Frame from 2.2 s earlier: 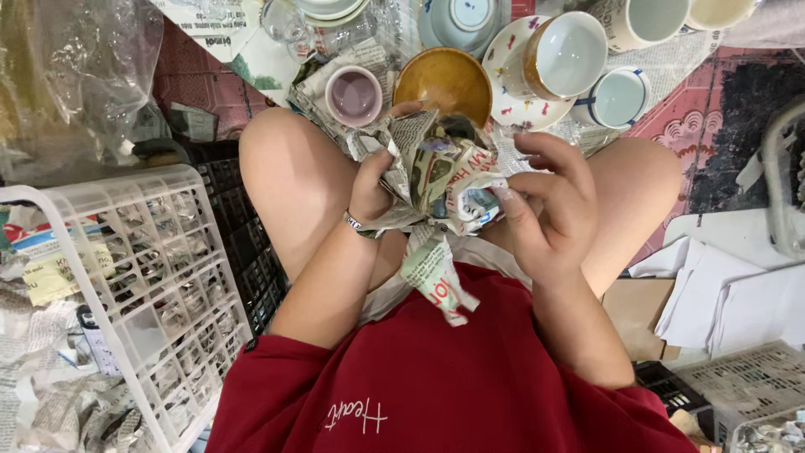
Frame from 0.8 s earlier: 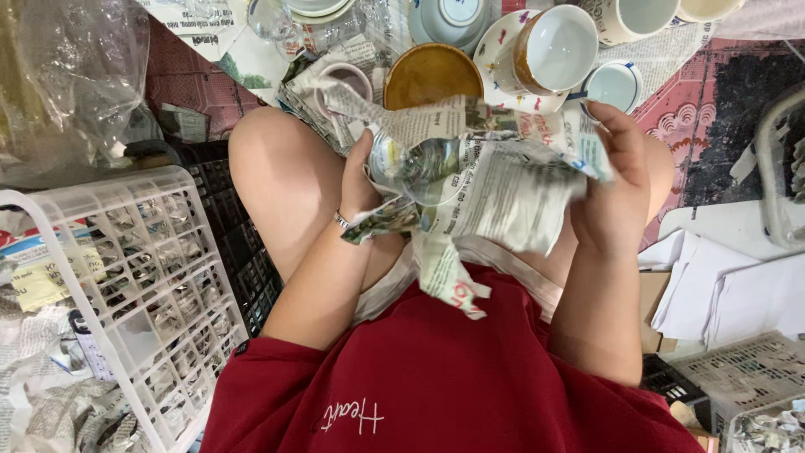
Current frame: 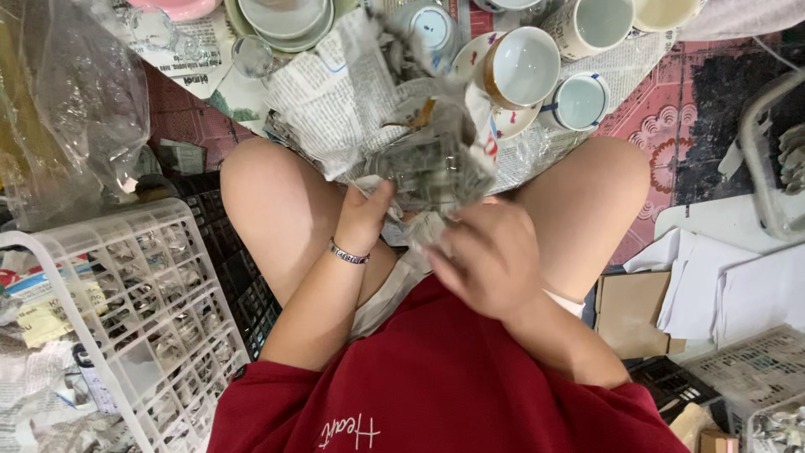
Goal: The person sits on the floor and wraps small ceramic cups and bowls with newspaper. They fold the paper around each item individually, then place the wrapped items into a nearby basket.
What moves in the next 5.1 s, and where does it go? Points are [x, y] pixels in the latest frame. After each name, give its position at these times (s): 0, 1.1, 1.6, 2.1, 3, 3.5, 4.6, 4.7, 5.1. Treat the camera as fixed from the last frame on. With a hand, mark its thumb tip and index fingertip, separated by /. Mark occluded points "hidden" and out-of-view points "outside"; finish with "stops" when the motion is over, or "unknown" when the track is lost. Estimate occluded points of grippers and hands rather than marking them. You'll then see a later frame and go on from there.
newspaper wrapping: [384, 126] [417, 154] [410, 149] [423, 163] [380, 284] [409, 321] [336, 260] stops
clear drinking glass: [421, 170] outside outside [701, 16] hidden hidden hidden hidden hidden
left hand: [387, 182]/[390, 181] [407, 167]/[407, 148] [409, 168]/[411, 154] [425, 204]/[421, 184] [293, 273]/[322, 265] [321, 264]/[331, 255] [216, 301]/[199, 281] [210, 319]/[183, 302] [327, 268]/[315, 228]
right hand: [424, 242]/[449, 222] outside outside [499, 206]/[567, 158] [486, 266]/[474, 248] [480, 272]/[461, 257] [407, 198]/[405, 205] [408, 198]/[405, 205] [409, 210]/[401, 212]

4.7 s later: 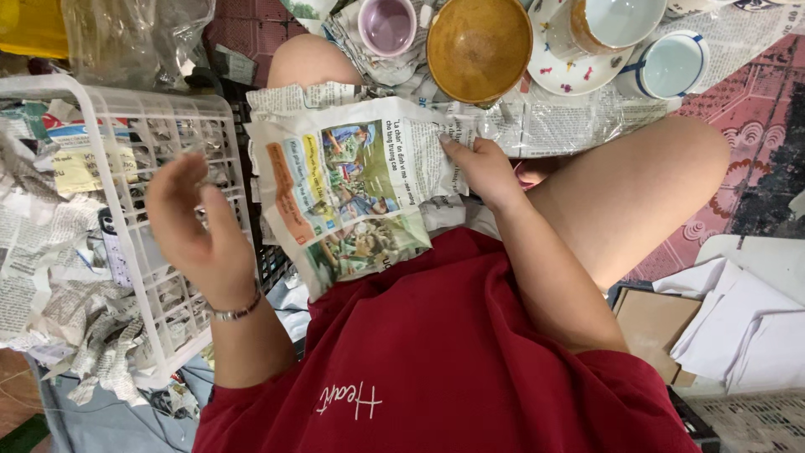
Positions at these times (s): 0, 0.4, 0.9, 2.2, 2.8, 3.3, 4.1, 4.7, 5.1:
newspaper wrapping: [352, 186] [353, 179] [356, 183] [374, 177] [378, 177] [342, 176] [318, 195] [315, 185] [330, 194]
left hand: [218, 186]/[195, 158] [347, 178]/[345, 129] [362, 171]/[342, 114] [363, 190]/[390, 168] [394, 188]/[432, 161] [359, 196]/[334, 146] [314, 183]/[311, 153] [269, 177]/[268, 151] [282, 171]/[266, 153]
right hand: [445, 139]/[439, 149] [441, 156]/[432, 159] [415, 254]/[401, 189] [451, 181]/[467, 161] [442, 173]/[432, 148] [388, 182]/[389, 124] [335, 250]/[305, 204] [319, 222]/[300, 189] [378, 204]/[380, 172]

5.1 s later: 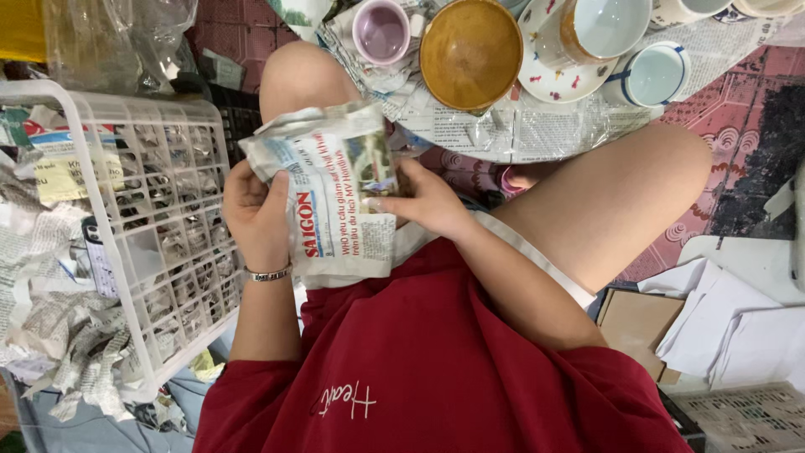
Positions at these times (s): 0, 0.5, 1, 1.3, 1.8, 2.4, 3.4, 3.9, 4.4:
newspaper wrapping: [330, 195] [427, 200] [440, 219] [450, 219] [460, 182] [449, 209] [321, 133] [330, 109] [372, 19]
small purple ceramic cup: [381, 33] [381, 33] [381, 33] [381, 33] [381, 33] [381, 33] [381, 33] [423, 1] [485, 45]
left hand: [281, 171]/[264, 153] [395, 194]/[403, 173] [423, 205]/[427, 156] [420, 205]/[450, 179] [440, 209]/[430, 131] [409, 190]/[445, 170] [297, 132]/[288, 118] [303, 111]/[301, 102] [352, 6]/[331, 18]
right hand: [378, 205]/[380, 172] [477, 198]/[469, 188] [500, 224]/[480, 221] [487, 245]/[480, 183] [490, 184]/[496, 160] [490, 204]/[480, 207] [391, 87]/outside [404, 38]/outside [457, 68]/outside

